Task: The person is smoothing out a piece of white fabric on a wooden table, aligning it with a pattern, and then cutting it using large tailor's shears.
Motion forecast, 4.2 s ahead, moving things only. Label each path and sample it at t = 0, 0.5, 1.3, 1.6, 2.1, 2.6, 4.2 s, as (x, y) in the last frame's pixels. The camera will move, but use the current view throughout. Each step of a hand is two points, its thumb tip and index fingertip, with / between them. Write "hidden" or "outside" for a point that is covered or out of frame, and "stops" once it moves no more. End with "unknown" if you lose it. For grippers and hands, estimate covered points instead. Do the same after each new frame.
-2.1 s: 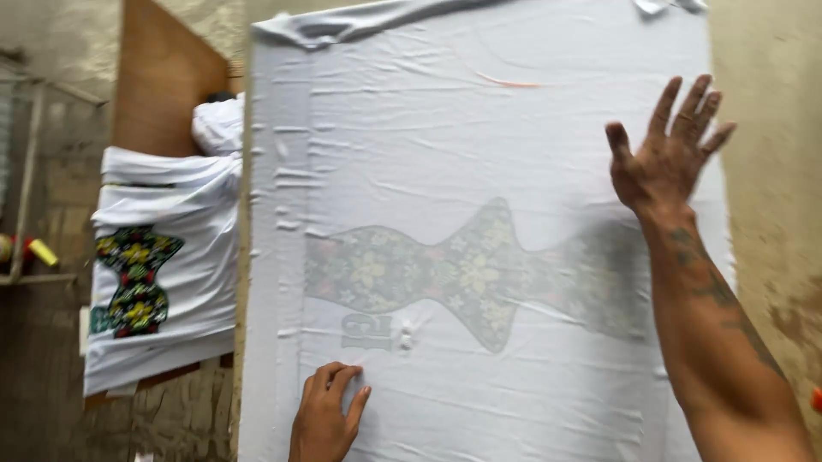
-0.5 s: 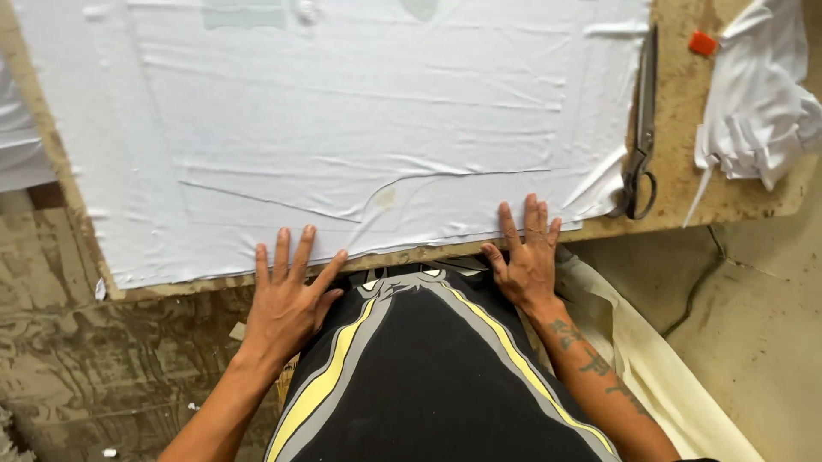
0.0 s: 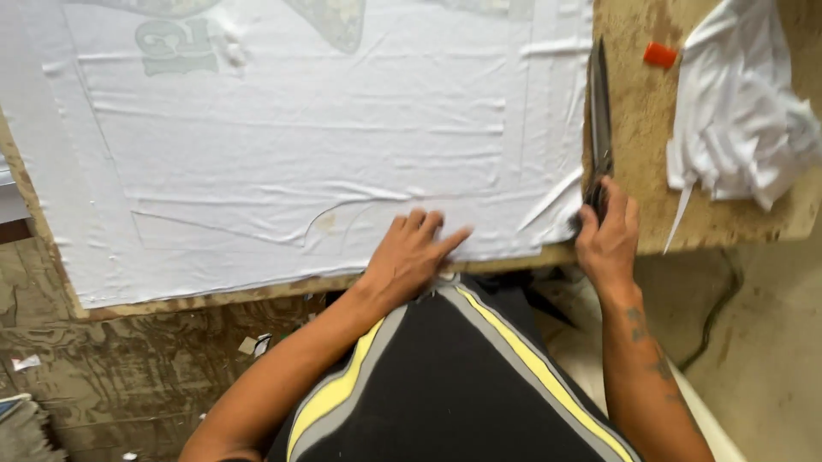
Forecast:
large tailor's shears: (600, 141) (674, 183) (640, 185) (609, 188) (575, 191) (527, 195) (442, 109)
left hand: (451, 257)/(470, 227) (509, 252)/(502, 237) (529, 227)/(489, 216) (531, 226)/(476, 220) (531, 226)/(474, 223) (531, 229)/(476, 221) (407, 232)/(367, 220)
right hand: (583, 214)/(606, 181) (689, 236)/(666, 187) (694, 210)/(645, 170) (658, 214)/(611, 172) (626, 216)/(582, 172) (582, 219)/(542, 180) (486, 85)/(445, 100)

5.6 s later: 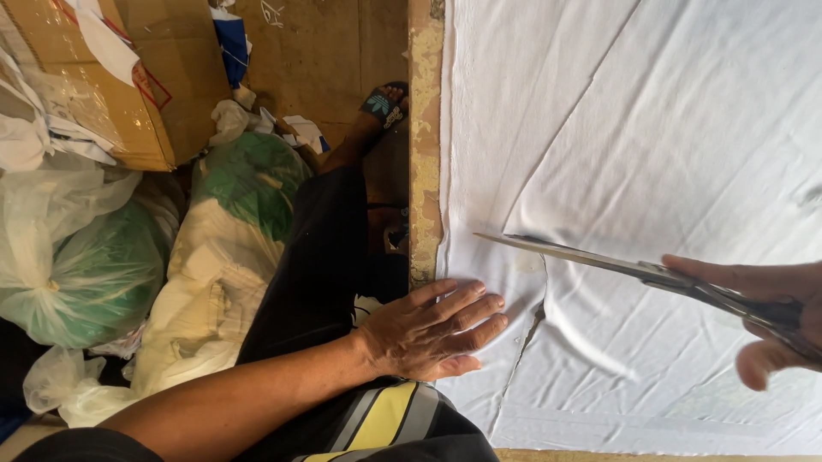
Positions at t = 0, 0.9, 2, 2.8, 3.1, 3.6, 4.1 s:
large tailor's shears: hidden (445, 323) (530, 181) (645, 18) outside (477, 184) (329, 177)
left hand: (483, 366)/(506, 319) (491, 220)/(553, 59) (490, 200)/(585, 27) (499, 199)/(604, 24) (495, 206)/(597, 55) (306, 229)/(368, 141) outside

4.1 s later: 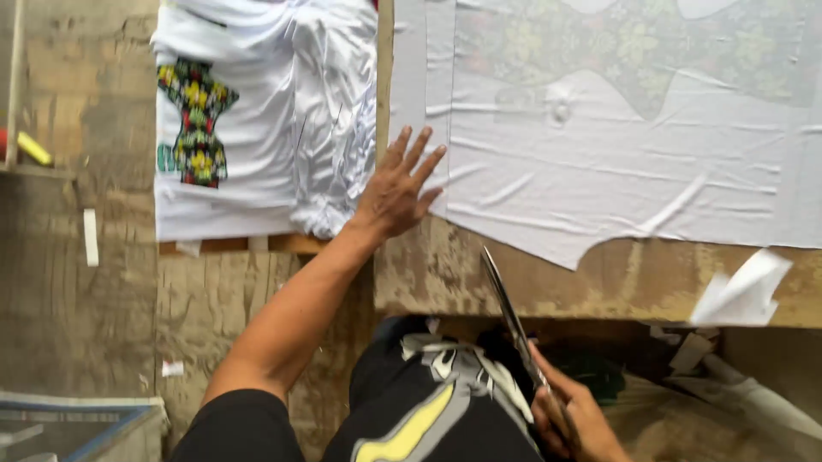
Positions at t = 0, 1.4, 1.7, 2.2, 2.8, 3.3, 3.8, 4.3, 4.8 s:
large tailor's shears: (520, 344) (439, 217) (443, 186) (446, 127) (451, 68) outside outside outside outside
left hand: (440, 188)/(444, 148) (435, 197)/(428, 135) (430, 149)/(429, 102) (437, 116)/(430, 39) (436, 25)/outside (435, 33)/outside (436, 34)/outside (435, 33)/outside outside
right hand: (539, 378)/(527, 340) (416, 243)/(444, 223) (416, 211)/(445, 197) (424, 145)/(451, 145) (429, 83)/(454, 93) (439, 4)/(454, 26) outside outside outside

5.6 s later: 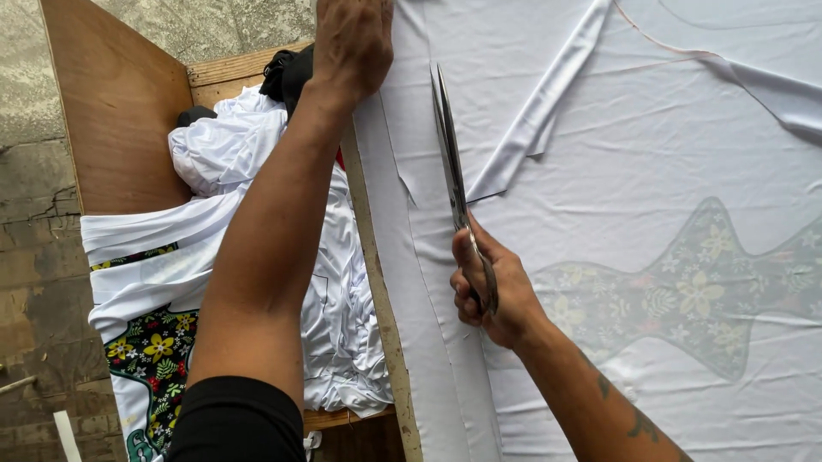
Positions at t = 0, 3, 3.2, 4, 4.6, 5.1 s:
white fabric with floral print: (629, 244) (629, 244) (629, 244) (626, 283) (638, 284) (606, 251)
large tailor's shears: (459, 199) hidden outside outside stops

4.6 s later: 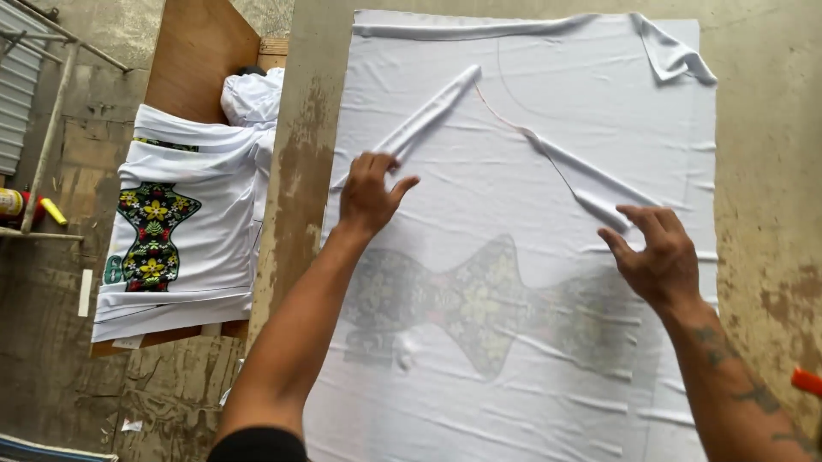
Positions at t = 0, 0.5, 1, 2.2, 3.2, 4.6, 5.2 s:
white fabric with floral print: (507, 263) (509, 240) (506, 232) (475, 278) stops
large tailor's shears: (796, 446) (796, 446) (796, 446) (796, 446) outside outside outside
left hand: (412, 185)/(394, 170) (359, 76)/(357, 74) (352, 72)/(341, 75) (453, 332)/(460, 314) outside outside outside
right hand: (606, 237)/(623, 213) (654, 157)/(663, 152) unknown

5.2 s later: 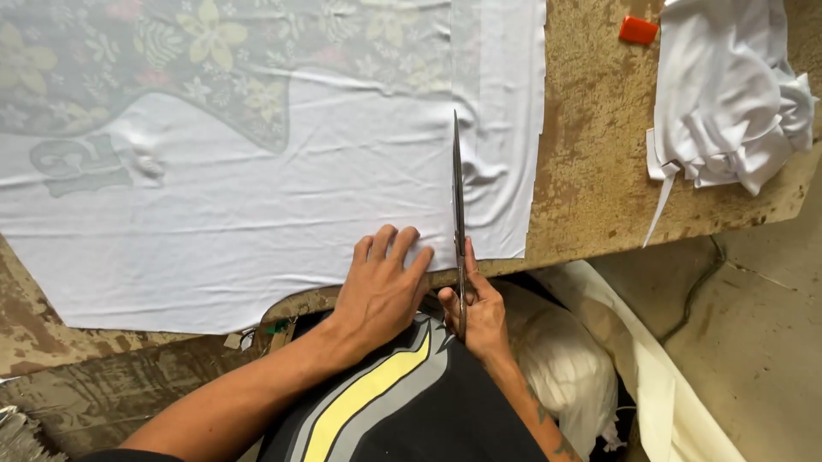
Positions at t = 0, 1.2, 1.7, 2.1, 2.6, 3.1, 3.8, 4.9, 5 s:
white fabric with floral print: (257, 148) (257, 148) (257, 148) (257, 148) (257, 148) (235, 29) (236, 154) (227, 157) (227, 157)
large tailor's shears: (460, 231) (463, 40) outside outside outside outside (630, 89) (482, 72) (475, 72)
left hand: (423, 286)/(432, 252) (367, 171)/(405, 109) (366, 182)/(410, 107) (368, 177)/(410, 107) (378, 195)/(412, 108) (357, 251)/(297, 169) (379, 243)/(359, 221) (453, 229)/(427, 193) (454, 231)/(425, 193)
right hand: (436, 287)/(462, 245) (434, 89)/(461, 67) outside outside outside (734, 58)/(723, 1) (686, 139)/(638, 91) (536, 118)/(493, 65) (522, 120)/(481, 65)

